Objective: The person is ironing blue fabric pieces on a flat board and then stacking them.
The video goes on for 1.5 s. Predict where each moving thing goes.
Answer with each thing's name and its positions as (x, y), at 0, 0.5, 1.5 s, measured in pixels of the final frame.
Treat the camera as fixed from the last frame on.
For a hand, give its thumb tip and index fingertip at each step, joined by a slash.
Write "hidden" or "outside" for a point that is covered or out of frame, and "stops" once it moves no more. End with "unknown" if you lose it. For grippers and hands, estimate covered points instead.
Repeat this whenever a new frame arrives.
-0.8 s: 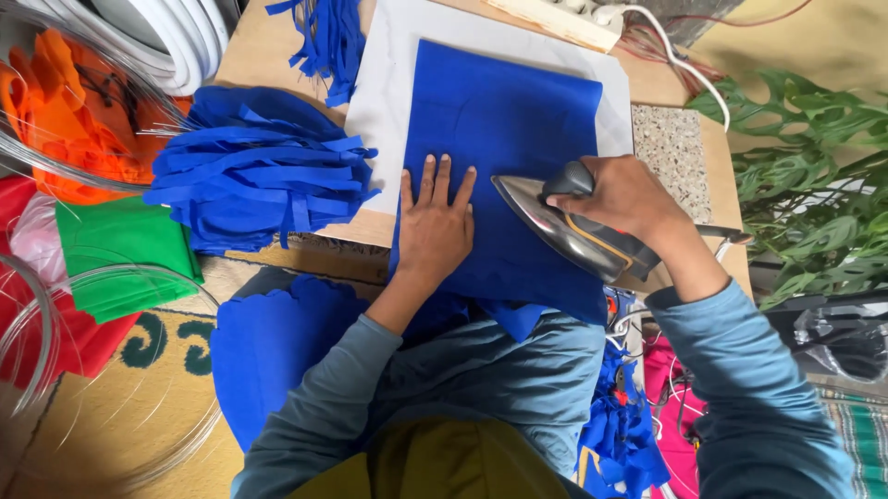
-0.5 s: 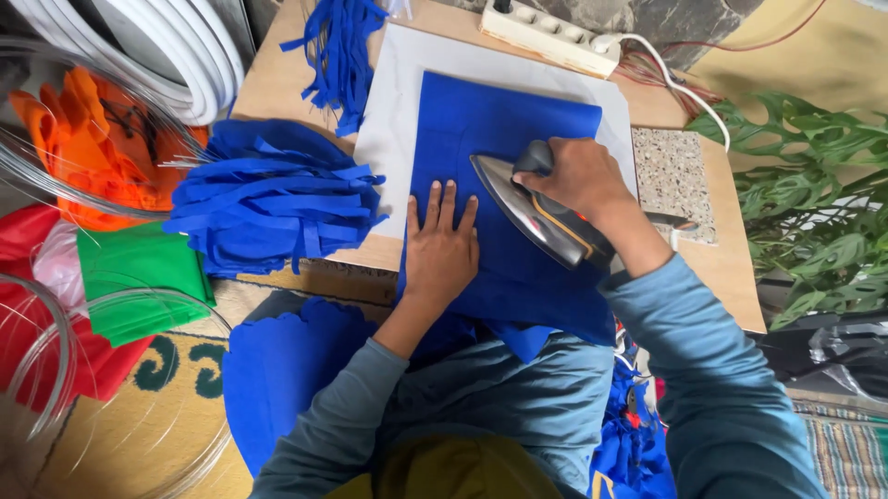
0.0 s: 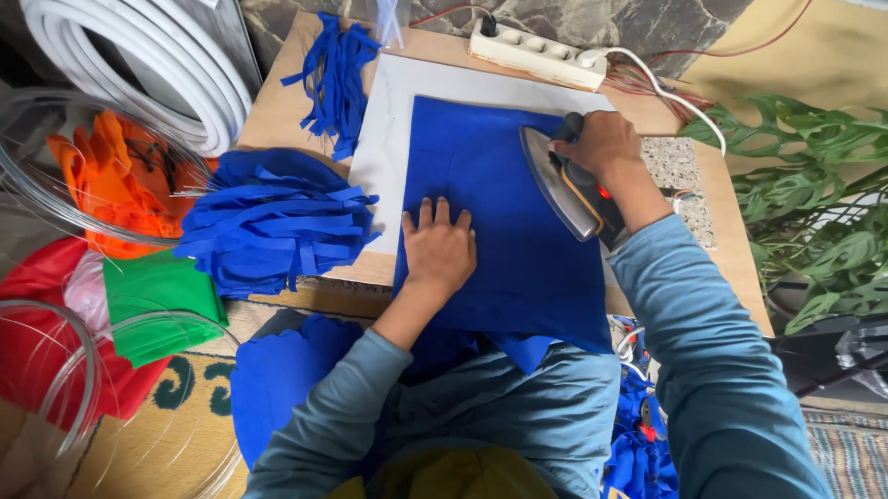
clothes iron: (572, 183) (682, 189) (659, 211)
blue scalloped fabric piece: (486, 215) (497, 198) (507, 164)
left hand: (468, 232)/(465, 215) (484, 172)/(458, 135) (485, 155)/(477, 135)
right hand: (553, 148)/(589, 137) (676, 148)/(720, 153) (649, 177)/(691, 187)

